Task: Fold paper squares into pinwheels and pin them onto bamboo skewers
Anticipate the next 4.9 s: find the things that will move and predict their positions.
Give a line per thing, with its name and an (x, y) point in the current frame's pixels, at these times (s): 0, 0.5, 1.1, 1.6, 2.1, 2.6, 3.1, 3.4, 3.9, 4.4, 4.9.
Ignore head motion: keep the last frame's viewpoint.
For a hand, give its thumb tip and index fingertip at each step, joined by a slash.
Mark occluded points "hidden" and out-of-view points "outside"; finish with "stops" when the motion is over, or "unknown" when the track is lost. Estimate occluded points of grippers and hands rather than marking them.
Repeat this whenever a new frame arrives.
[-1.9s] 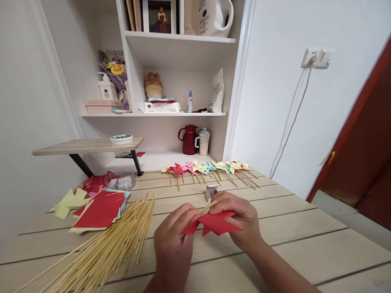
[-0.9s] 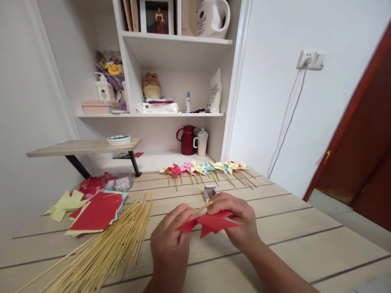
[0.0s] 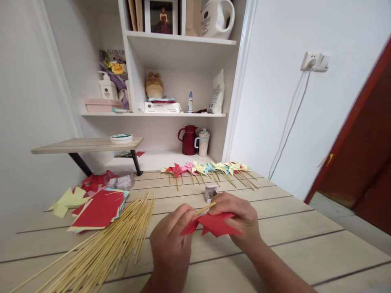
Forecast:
red paper pinwheel on a bamboo skewer: (211, 223) (210, 225) (211, 226) (211, 224) (211, 223) (212, 226) (207, 220) (212, 225) (211, 220) (176, 189) (170, 189)
left hand: (188, 219)/(196, 215) (189, 217)/(194, 214) (192, 219)/(195, 216) (191, 221)/(195, 215) (190, 228)/(196, 217) (191, 232)/(199, 221) (189, 228)/(198, 221) (193, 223)/(198, 220) (192, 217)/(196, 214) (179, 198)/(178, 195) (178, 199)/(173, 205)
right hand: (214, 211)/(210, 215) (213, 212)/(209, 215) (213, 213)/(210, 217) (215, 211)/(210, 216) (214, 213)/(216, 215) (216, 215)/(213, 216) (214, 210)/(211, 215) (215, 216)/(211, 208) (212, 209)/(216, 193) (209, 189)/(208, 186) (173, 237)/(176, 231)

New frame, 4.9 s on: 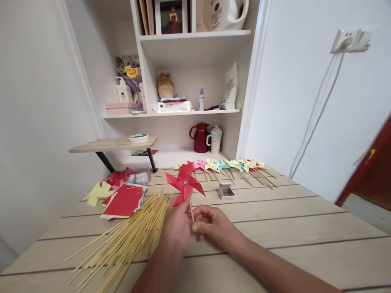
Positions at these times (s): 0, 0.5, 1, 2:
red paper pinwheel on a bamboo skewer: (186, 184) (194, 175) (186, 178) (186, 177)
left hand: (194, 193)/(189, 198) (207, 201)/(206, 205) (201, 200)/(199, 202) (202, 201)/(202, 205)
right hand: (190, 228)/(193, 223) (199, 210)/(204, 220) (200, 205)/(196, 212) (197, 212)/(202, 221)

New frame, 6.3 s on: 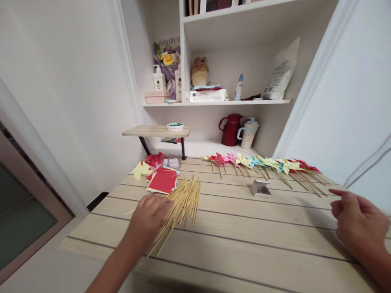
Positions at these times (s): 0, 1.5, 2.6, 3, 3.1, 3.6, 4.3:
red paper square: (163, 180) (163, 180) (164, 181) (164, 169) (168, 168) (246, 177) (262, 185)
left hand: (163, 210)/(174, 205) (159, 194)/(161, 179) (159, 195)/(161, 181) (154, 190)/(155, 176) (153, 189)/(153, 176) (167, 167)/(168, 161) (239, 182)/(241, 183)
right hand: (339, 197)/(325, 190) (177, 172)/(178, 176) (176, 174)/(179, 178) (178, 164)/(181, 168) (182, 163)/(186, 168) (259, 174)/(258, 180) (274, 180)/(273, 186)

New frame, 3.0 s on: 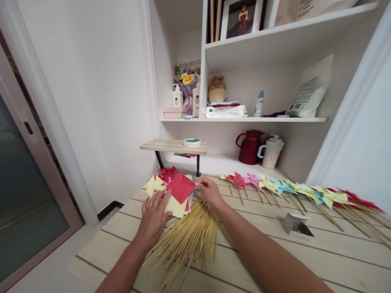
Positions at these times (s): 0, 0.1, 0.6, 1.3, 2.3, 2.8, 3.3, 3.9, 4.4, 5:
red paper square: (181, 187) (186, 187) (291, 218) (314, 230) (308, 249) (295, 239) (275, 223) (280, 224) (276, 224) (277, 219)
left hand: (168, 209)/(169, 192) (167, 208)/(168, 192) (185, 186)/(186, 179) (273, 216)/(274, 216) (281, 226)/(280, 220) (276, 225)/(276, 224) (259, 212)/(261, 213) (258, 210)/(262, 211) (255, 208)/(258, 209) (251, 204)/(255, 205)
right hand: (195, 182)/(198, 187) (200, 182)/(204, 188) (303, 210)/(301, 218) (327, 221)/(325, 229) (288, 230)/(283, 206) (287, 228)/(281, 208) (294, 228)/(291, 207) (293, 233)/(283, 227) (288, 235)/(279, 221) (302, 229)/(288, 216)

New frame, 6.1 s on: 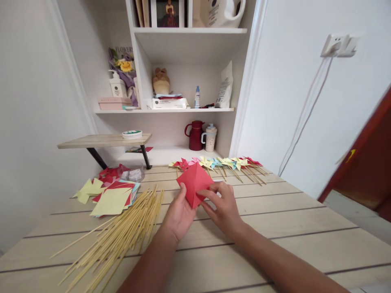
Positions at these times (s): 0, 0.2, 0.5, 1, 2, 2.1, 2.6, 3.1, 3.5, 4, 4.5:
red paper square: (195, 184) (197, 187) (193, 184) (193, 188) (190, 183) (191, 183) (194, 183) (197, 185) (197, 185) (197, 189) (206, 193)
left hand: (185, 182)/(197, 178) (188, 183)/(199, 180) (186, 183)/(195, 180) (194, 187)/(195, 185) (185, 186)/(189, 181) (186, 186)/(191, 180) (193, 187)/(193, 185) (200, 189)/(200, 186) (205, 193)/(204, 184) (200, 194)/(198, 189) (200, 205)/(197, 183)
right hand: (204, 199)/(198, 194) (208, 195)/(202, 196) (206, 194)/(202, 193) (203, 195)/(202, 197) (204, 198)/(198, 195) (204, 198)/(198, 197) (205, 191)/(204, 195) (206, 190)/(207, 195) (208, 189)/(209, 195) (211, 189)/(210, 182) (205, 197)/(206, 190)

